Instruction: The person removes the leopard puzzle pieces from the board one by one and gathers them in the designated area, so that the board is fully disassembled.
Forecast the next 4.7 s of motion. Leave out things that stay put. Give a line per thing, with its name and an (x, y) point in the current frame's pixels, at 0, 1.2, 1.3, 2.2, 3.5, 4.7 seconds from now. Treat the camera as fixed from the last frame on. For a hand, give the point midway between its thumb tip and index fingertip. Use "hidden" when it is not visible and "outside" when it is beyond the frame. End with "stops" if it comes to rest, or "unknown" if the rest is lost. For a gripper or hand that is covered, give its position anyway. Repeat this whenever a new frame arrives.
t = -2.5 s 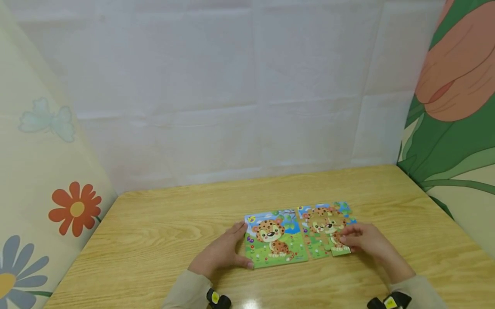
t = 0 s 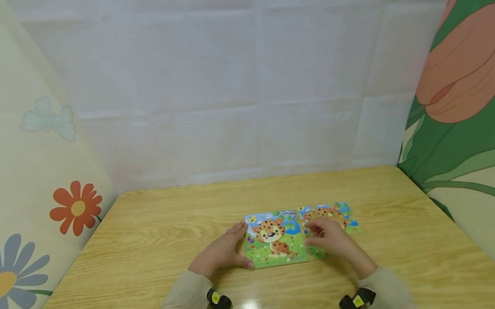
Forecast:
green corner puzzle piece with leopard tail: (296, 251) (295, 250) (294, 250) (295, 250) (334, 229) (361, 243)
right hand: (287, 232) (272, 246) (272, 246) (274, 238) (310, 219) (343, 232)

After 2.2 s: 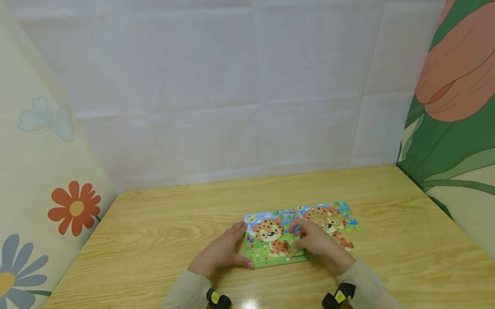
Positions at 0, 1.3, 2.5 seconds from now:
green corner puzzle piece with leopard tail: (295, 249) (334, 228) (361, 242)
right hand: (273, 237) (309, 219) (342, 231)

